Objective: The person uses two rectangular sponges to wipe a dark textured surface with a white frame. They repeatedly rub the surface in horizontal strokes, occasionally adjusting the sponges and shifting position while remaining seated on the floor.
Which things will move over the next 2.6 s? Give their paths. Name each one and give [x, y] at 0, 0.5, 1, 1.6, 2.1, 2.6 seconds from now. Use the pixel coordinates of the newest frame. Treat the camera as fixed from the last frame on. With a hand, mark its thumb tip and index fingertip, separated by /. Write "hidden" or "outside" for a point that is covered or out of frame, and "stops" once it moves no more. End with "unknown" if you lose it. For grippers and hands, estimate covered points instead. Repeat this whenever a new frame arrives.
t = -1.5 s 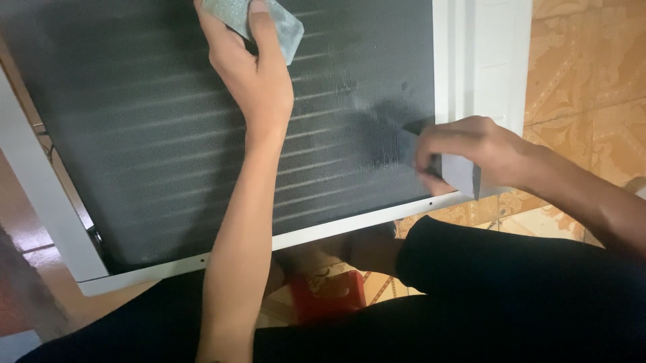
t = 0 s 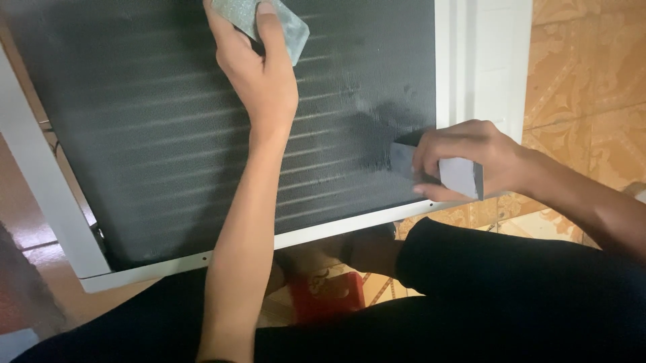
right hand: [420, 194]/[440, 179] [419, 196]/[436, 182] [413, 193]/[436, 184] [423, 175]/[439, 164] [415, 185]/[442, 176] [411, 183]/[443, 176]

